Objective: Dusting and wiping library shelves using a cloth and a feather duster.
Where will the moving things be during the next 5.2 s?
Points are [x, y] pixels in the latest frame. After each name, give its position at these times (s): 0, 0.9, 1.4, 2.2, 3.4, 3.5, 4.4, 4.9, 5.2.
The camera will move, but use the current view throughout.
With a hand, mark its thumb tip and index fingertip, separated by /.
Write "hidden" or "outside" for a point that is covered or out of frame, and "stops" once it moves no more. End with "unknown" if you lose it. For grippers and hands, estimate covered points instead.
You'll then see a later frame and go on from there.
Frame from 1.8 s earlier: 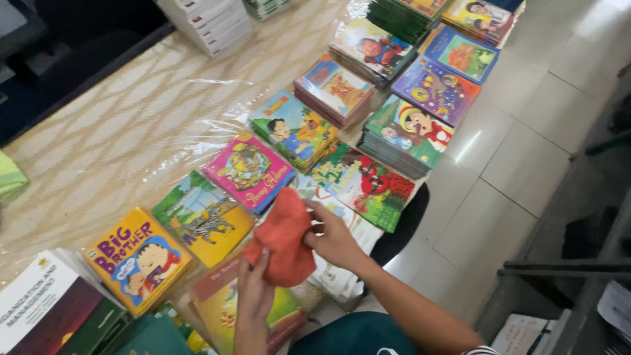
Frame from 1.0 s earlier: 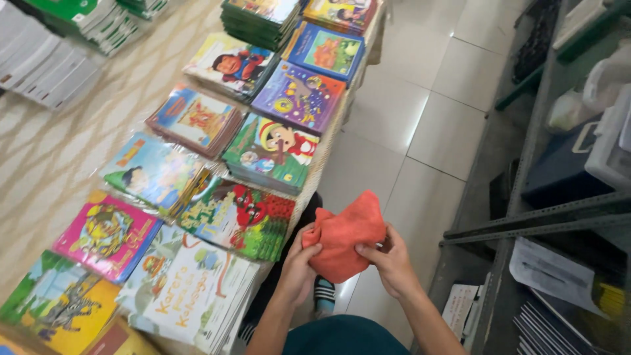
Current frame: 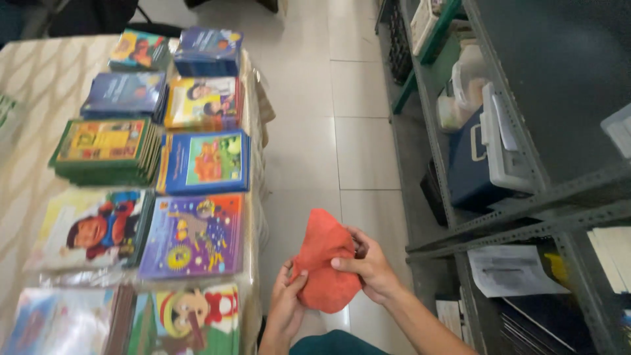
red-orange cloth: [325, 261] [415, 99] [451, 59] [593, 35] [614, 66] [597, 50] [571, 35] [556, 40] [560, 49]
left hand: [301, 266]/[299, 252] [404, 81]/[408, 89] [445, 38]/[448, 53] [509, 40]/[512, 47] [431, 33]/[432, 40] [432, 33]/[433, 40] [551, 28]/[569, 23] [532, 35]/[544, 36] [547, 46]/[551, 47]
right hand: [336, 257]/[337, 223] [425, 99]/[418, 98] [468, 63]/[470, 66] [563, 44]/[589, 39] [588, 63]/[606, 67] [570, 53]/[580, 55] [545, 55]/[562, 48] [534, 48]/[550, 42] [554, 47]/[582, 44]

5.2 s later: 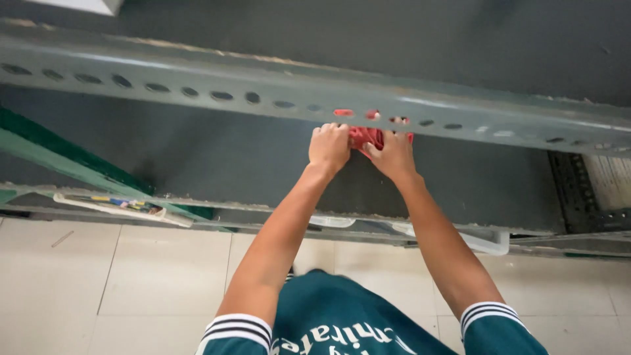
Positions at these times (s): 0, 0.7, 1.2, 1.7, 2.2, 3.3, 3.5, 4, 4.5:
red-orange cloth: [367, 136] [294, 138] [292, 120] [290, 102] [373, 151] [303, 141] [297, 147] [325, 171] [302, 140]
left hand: [344, 140]/[344, 135] [277, 122]/[271, 113] [269, 138]/[269, 125] [260, 105]/[257, 96] [366, 134]/[365, 130] [283, 157]/[287, 148] [275, 174]/[280, 164] [306, 194]/[312, 182] [290, 174]/[283, 154]
right hand: [366, 145]/[377, 117] [299, 148]/[299, 133] [350, 105]/[357, 101] [295, 109]/[296, 104] [368, 141]/[378, 136] [301, 163]/[307, 148] [299, 174]/[303, 158] [324, 202]/[328, 186] [306, 176]/[299, 155]

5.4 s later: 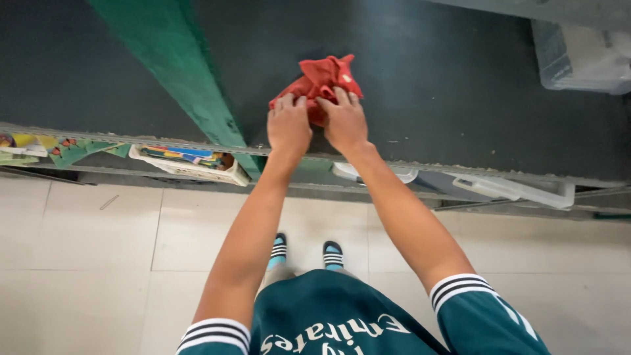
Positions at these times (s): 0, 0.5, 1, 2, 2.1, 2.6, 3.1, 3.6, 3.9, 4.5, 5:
red-orange cloth: [320, 83] [338, 116] [280, 79] [173, 82] [152, 84] [155, 109] [104, 76] [138, 88] [101, 69] [113, 93] outside
left hand: [303, 121]/[303, 97] [315, 145]/[322, 125] [243, 162]/[248, 149] [190, 118]/[182, 82] [155, 113]/[153, 84] [170, 124]/[179, 110] [101, 105]/[108, 84] [118, 135]/[123, 112] [86, 142]/[84, 122] [118, 120]/[115, 96] outside
right hand: [329, 117]/[318, 97] [344, 144]/[339, 129] [278, 114]/[268, 97] [217, 80]/[210, 77] [261, 74]/[264, 67] [156, 136]/[151, 114] [115, 107]/[105, 78] [164, 116]/[158, 96] [113, 91]/[100, 73] [135, 112]/[116, 94] [14, 98]/outside

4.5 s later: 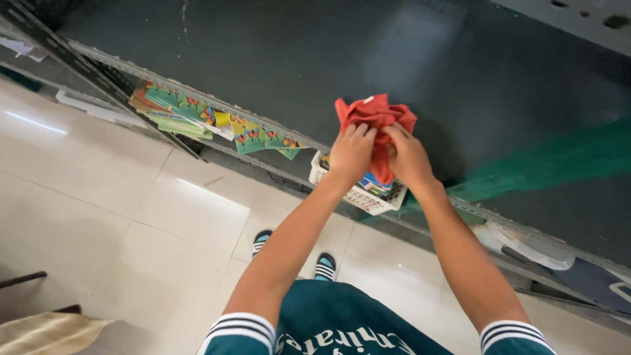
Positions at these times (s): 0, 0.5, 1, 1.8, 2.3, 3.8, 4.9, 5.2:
red-orange cloth: [377, 125] [276, 73] [326, 89] [190, 74] [212, 31] [226, 19] [276, 110] [283, 146]
left hand: [366, 146]/[373, 127] [269, 95]/[274, 88] [250, 128]/[258, 119] [195, 159]/[201, 154] [138, 137]/[147, 133] [92, 121]/[102, 116] [182, 160]/[191, 156] [225, 183]/[236, 170]
right hand: [390, 146]/[383, 128] [287, 104]/[279, 78] [326, 110]/[331, 90] [202, 90]/[193, 74] [215, 48]/[212, 33] [230, 39]/[232, 23] [284, 131]/[280, 110] [290, 170]/[288, 149]

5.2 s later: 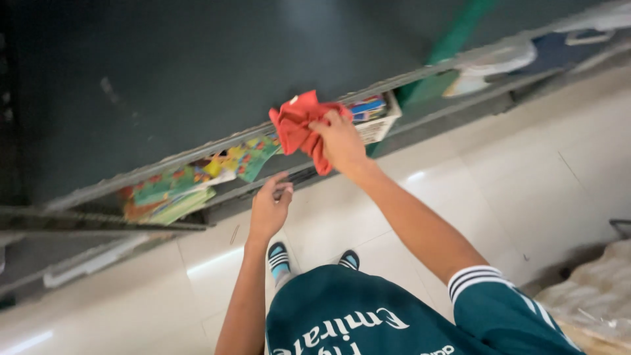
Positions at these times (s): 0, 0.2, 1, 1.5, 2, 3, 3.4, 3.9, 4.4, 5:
red-orange cloth: [306, 126] [336, 171] [489, 197] [620, 263] outside outside outside outside outside outside
left hand: [290, 189]/[287, 175] [332, 184]/[311, 157] [472, 192]/[484, 183] [603, 251]/[628, 257] outside outside outside outside outside outside
right hand: [326, 138]/[312, 125] [353, 175]/[342, 161] [498, 207]/[514, 191] [609, 274]/outside outside outside outside outside outside outside

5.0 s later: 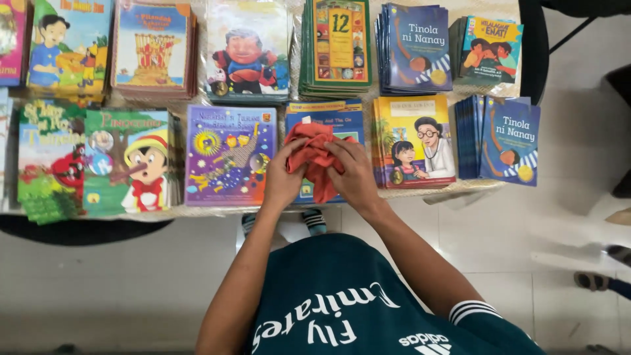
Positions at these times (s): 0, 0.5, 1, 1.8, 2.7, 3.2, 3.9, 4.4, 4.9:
red-orange cloth: [314, 155] [219, 146] [198, 153] [219, 143] [250, 140] [305, 147] [310, 151] [311, 150] [325, 161]
rainbow feather duster with yellow handle: hidden hidden hidden [491, 99] [491, 99] [491, 99] [490, 93] [482, 92] [404, 134]
left hand: [307, 165]/[306, 142] [214, 156]/[214, 132] [175, 175]/[182, 149] [190, 168]/[181, 135] [197, 177]/[205, 147] [292, 177]/[304, 148] [296, 165]/[297, 160] [296, 162]/[300, 159] [315, 162]/[315, 156]
right hand: [330, 167]/[327, 145] [237, 163]/[229, 139] [217, 173]/[203, 147] [230, 160]/[223, 138] [260, 158]/[253, 138] [328, 153]/[335, 138] [527, 176]/[535, 164] [496, 184]/[504, 182] [394, 252]/[398, 248]

